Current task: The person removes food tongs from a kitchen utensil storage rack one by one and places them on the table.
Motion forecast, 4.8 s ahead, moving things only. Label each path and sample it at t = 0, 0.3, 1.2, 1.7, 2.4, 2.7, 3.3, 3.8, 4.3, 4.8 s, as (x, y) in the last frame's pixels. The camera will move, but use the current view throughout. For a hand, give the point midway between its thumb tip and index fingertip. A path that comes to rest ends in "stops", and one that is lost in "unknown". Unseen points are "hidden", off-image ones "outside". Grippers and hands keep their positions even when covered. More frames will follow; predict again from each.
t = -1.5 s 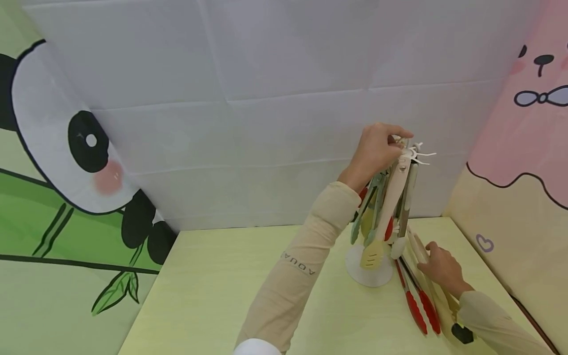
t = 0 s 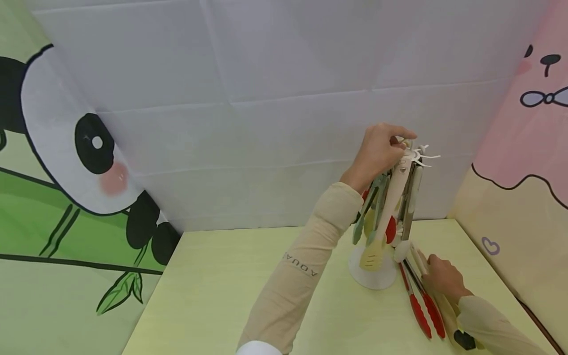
white rotating utensil rack: (386, 217) (386, 217) (387, 219) (388, 219) (388, 219) (389, 218) (388, 217) (389, 217) (396, 222) (396, 223)
right hand: (417, 270) (418, 271) (422, 271) (418, 263) (420, 246) (420, 237) (412, 225) (406, 219) (407, 221) (402, 218)

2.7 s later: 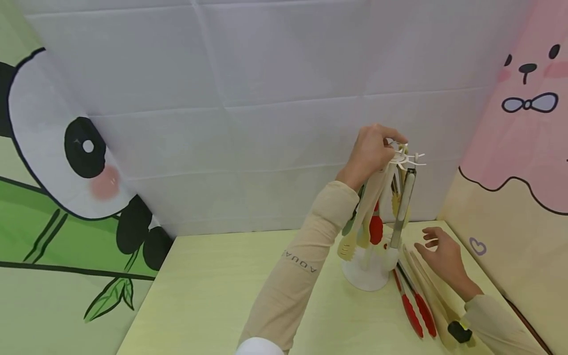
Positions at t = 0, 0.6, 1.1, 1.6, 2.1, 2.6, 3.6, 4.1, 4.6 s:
steel tongs with white tips: (401, 214) (401, 214) (401, 214) (401, 214) (402, 221) (401, 222) (407, 222) (409, 224) (411, 226)
left hand: (385, 148) (385, 148) (386, 148) (393, 150) (394, 151) (404, 150) stops
right hand: (410, 238) (402, 226) (396, 220) (397, 222) (392, 219) (390, 218) (397, 216) (399, 219) (401, 218)

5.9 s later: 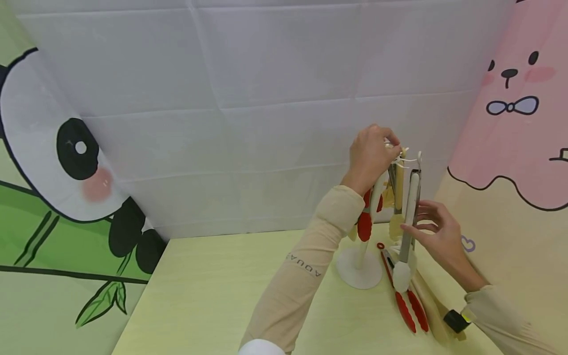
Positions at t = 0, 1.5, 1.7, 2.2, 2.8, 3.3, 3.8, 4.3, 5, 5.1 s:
steel tongs with white tips: (409, 223) (429, 228) (430, 229) (437, 231) (445, 238) (452, 243) (457, 249) (461, 258) (461, 268) (461, 270)
right hand: (401, 214) (417, 219) (418, 220) (423, 222) (428, 227) (434, 230) (438, 234) (440, 241) (440, 250) (440, 251)

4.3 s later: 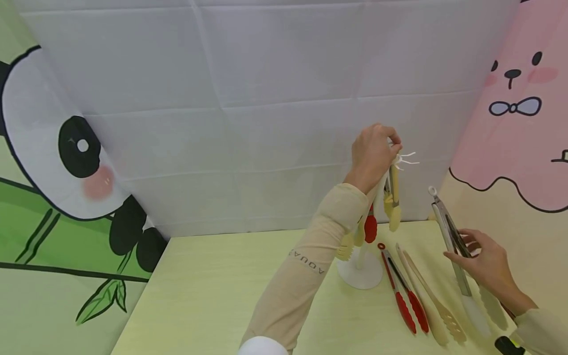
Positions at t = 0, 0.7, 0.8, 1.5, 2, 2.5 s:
steel tongs with white tips: (462, 258) (462, 269) (462, 270) (463, 279) (461, 283) (459, 288)
right hand: (441, 241) (441, 250) (441, 252) (443, 260) (440, 265) (438, 268)

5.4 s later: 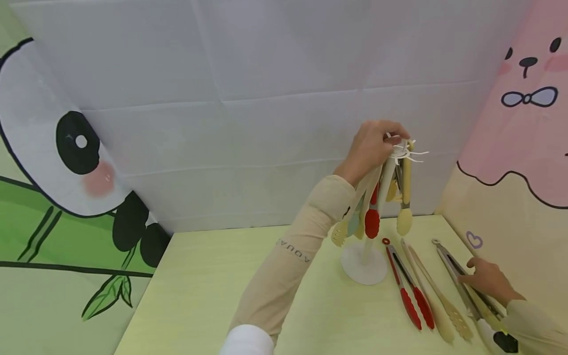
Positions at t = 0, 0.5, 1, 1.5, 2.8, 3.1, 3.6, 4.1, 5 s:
left hand: (393, 140) (386, 139) (384, 137) (376, 136) (366, 148) (365, 155) (363, 169) (363, 175) (362, 181)
right hand: (453, 271) (456, 262) (458, 245) (451, 226) (446, 176) (441, 165) (427, 150) (400, 137) (380, 139)

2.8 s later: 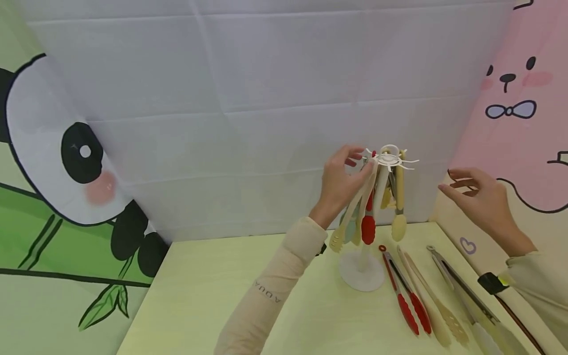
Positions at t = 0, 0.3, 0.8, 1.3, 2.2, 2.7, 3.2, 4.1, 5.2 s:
left hand: (361, 156) (359, 163) (358, 176) (358, 182) (358, 187) (357, 185) (353, 184) (348, 182) (342, 188)
right hand: (436, 182) (430, 171) (417, 157) (392, 145) (373, 148) stops

